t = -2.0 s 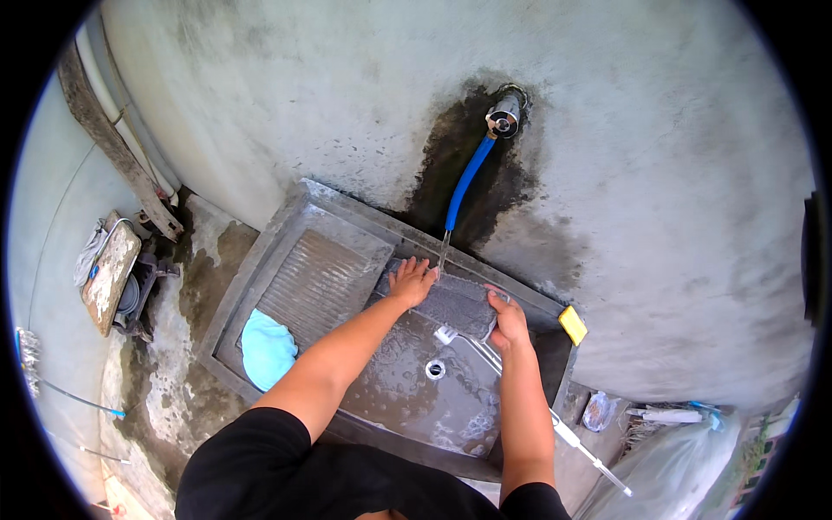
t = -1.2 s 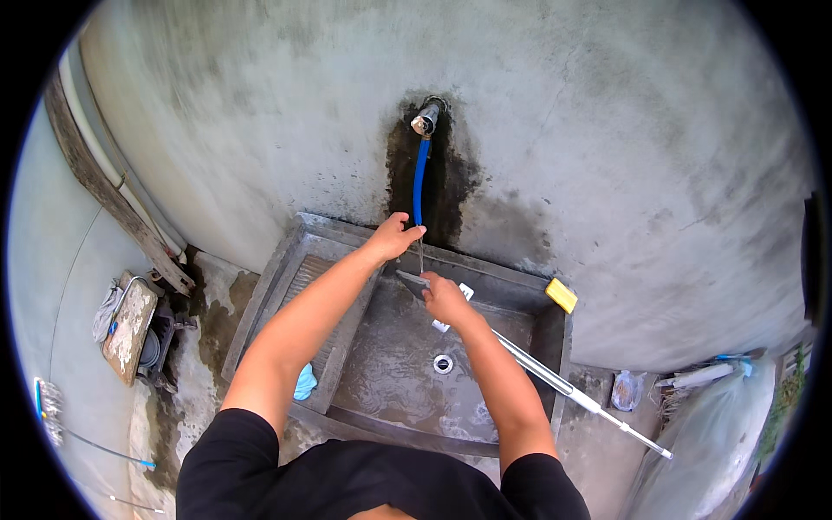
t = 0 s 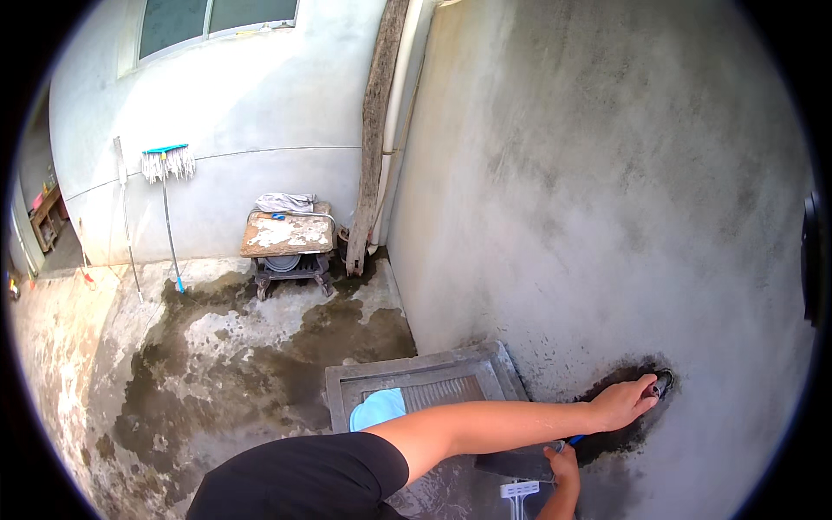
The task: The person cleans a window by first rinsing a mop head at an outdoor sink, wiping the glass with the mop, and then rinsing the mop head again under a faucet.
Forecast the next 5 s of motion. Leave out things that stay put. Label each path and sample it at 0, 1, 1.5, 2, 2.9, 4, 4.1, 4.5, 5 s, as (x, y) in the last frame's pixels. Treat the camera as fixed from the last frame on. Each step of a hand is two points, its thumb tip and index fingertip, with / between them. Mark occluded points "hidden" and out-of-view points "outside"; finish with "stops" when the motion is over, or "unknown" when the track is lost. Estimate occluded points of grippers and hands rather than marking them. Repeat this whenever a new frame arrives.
white flat mop with gray pad: (517, 504) outside outside outside (149, 422) (82, 311) (84, 309) (94, 250) (131, 87)
left hand: (651, 401)/(653, 378) (529, 459)/(508, 470) (447, 498)/(464, 504) (373, 480)/(391, 476) (145, 424)/(160, 430) (102, 319)/(105, 324) (103, 317)/(105, 323) (112, 265)/(111, 268) (137, 121)/(139, 121)
right hand: (545, 449)/(546, 442) (518, 499)/(532, 490) outside outside (179, 476)/(194, 468) (142, 356)/(150, 361) (141, 352)/(149, 357) (141, 301)/(148, 306) (138, 189)/(140, 194)

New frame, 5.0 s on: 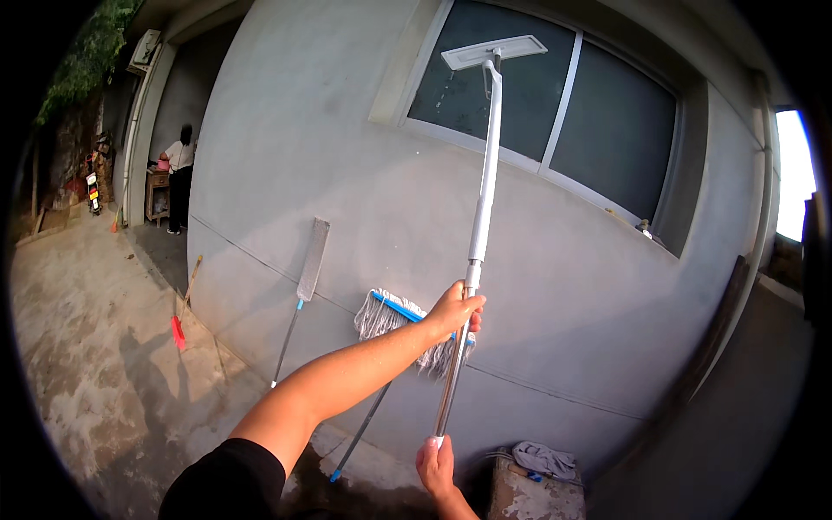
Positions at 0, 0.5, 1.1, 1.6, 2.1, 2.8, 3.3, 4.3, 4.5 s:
white flat mop with gray pad: (486, 195) (468, 153) (446, 90) (448, 68) (416, 55) (411, 92) (424, 179) (417, 138) (414, 169)
left hand: (484, 297)/(477, 292) (455, 232)/(447, 235) (443, 136)/(439, 138) (442, 108)/(442, 101) (407, 85)/(408, 82) (408, 135)/(401, 128) (431, 244)/(420, 241) (432, 186)/(428, 185) (427, 231)/(426, 224)
right hand: (429, 441)/(428, 448) (409, 286)/(407, 297) (402, 172)/(395, 183) (410, 124)/(401, 132) (374, 98)/(365, 106) (372, 177)/(370, 190) (393, 332)/(390, 343) (397, 286)/(416, 274) (394, 332)/(410, 316)

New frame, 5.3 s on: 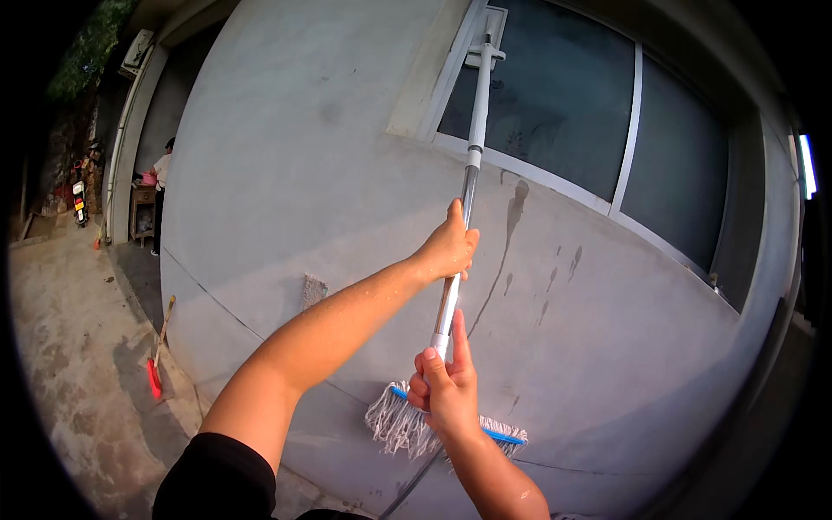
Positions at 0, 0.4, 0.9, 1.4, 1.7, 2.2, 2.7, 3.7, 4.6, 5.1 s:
white flat mop with gray pad: (478, 127) (483, 145) (521, 76) (628, 137) (583, 109) (645, 190) (646, 229) (645, 301) (488, 248) (615, 306)
left hand: (479, 235)/(460, 210) (489, 260)/(471, 232) (538, 157)/(519, 136) (609, 216)/(597, 184) (587, 191)/(563, 154) (625, 287)/(612, 247) (629, 340)/(612, 297) (661, 382)/(647, 381) (505, 322)/(492, 320) (615, 392)/(602, 386)
right hand: (429, 354)/(459, 319) (444, 390)/(468, 354) (537, 244)/(521, 229) (574, 310)/(585, 286) (585, 292)/(586, 265) (590, 378)/(595, 357) (579, 440)/(560, 448) outside (480, 491)/(459, 512) outside

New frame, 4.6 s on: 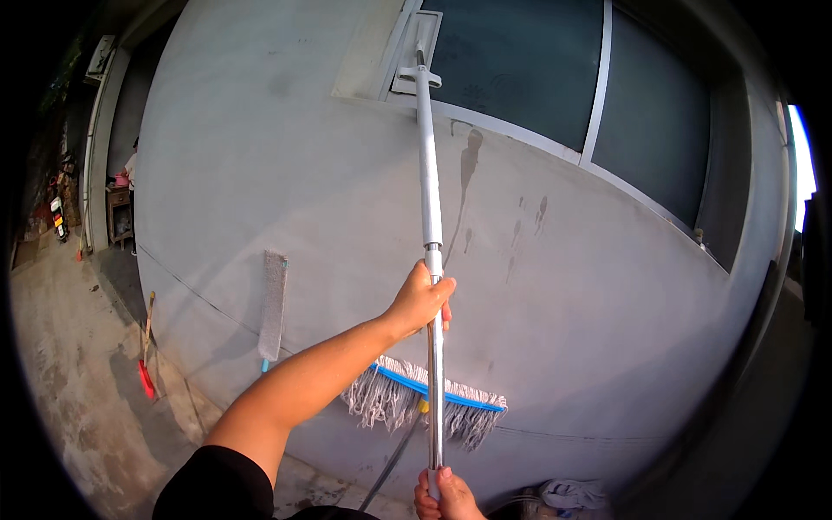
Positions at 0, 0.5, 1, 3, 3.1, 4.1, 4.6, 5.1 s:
white flat mop with gray pad: (430, 201) (579, 260) (518, 235) outside outside hidden hidden hidden
left hand: (455, 281)/(442, 279) (585, 355)/(572, 348) (535, 321)/(523, 321) unknown
right hand: (444, 465)/(425, 487) outside (504, 500)/outside unknown

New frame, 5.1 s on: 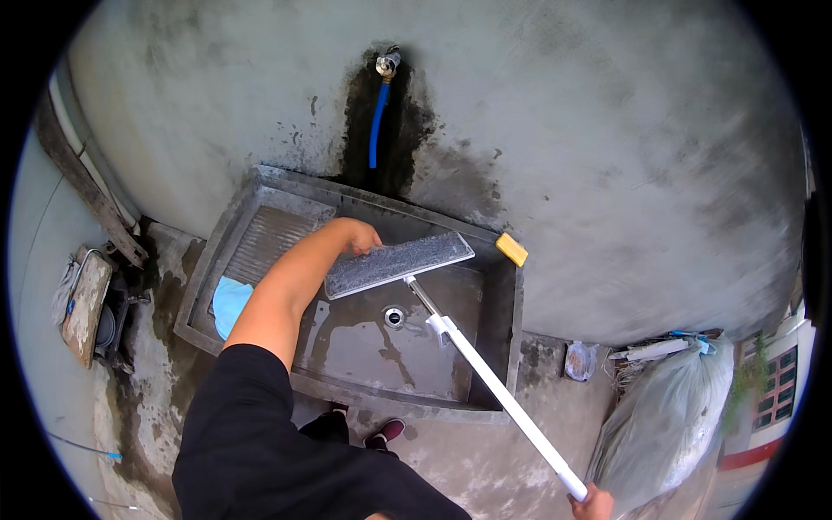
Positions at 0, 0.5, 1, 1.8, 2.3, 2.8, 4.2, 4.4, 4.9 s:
white flat mop with gray pad: (494, 387) (446, 360) (442, 363) (442, 373) (439, 375) (455, 375) (436, 371) (451, 374) (465, 380)
left hand: (363, 251)/(374, 239) (388, 66)/(368, 53) (367, 80)/(366, 91) (387, 274)/(387, 259) (364, 270)/(346, 261) (398, 285)/(384, 270) (379, 287)/(363, 269) (373, 277)/(355, 267) (374, 281)/(368, 269)
right hand: (568, 497)/(582, 492) (516, 463)/(531, 458) (516, 469)/(522, 461) (498, 476)/(502, 471) (493, 484)/(493, 480) (505, 502)/(502, 495) (498, 478)/(496, 470) (500, 489)/(499, 483) (521, 500)/(519, 490)

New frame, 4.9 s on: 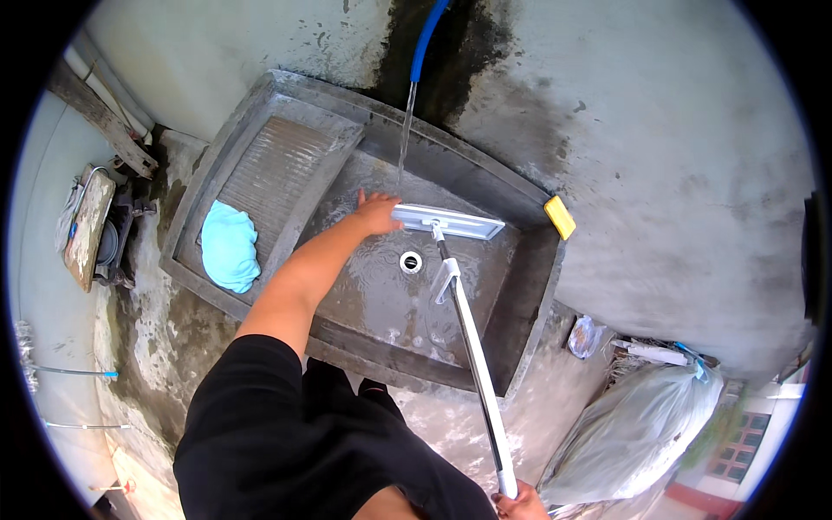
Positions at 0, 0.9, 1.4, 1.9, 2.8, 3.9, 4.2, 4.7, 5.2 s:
white flat mop with gray pad: (477, 360) (537, 295) (548, 277) (550, 328) (507, 379) (490, 334) (468, 328) (452, 265) (487, 196)
left hand: (399, 217)/(395, 201) (365, 201)/(366, 185) (414, 204)/(411, 197) outside (410, 206)/(369, 168) (337, 186)/(351, 183) (303, 211)/(326, 200) (308, 180)/(338, 172) (382, 114)/(394, 114)
right hand: (495, 499)/(496, 486) (649, 383)/(669, 378) (675, 315)/(682, 304) (616, 379)/(639, 367) (571, 464)/(581, 450) (549, 411)/(556, 399) (534, 416)/(537, 412) (541, 353)/(548, 344) (514, 138)/(543, 107)

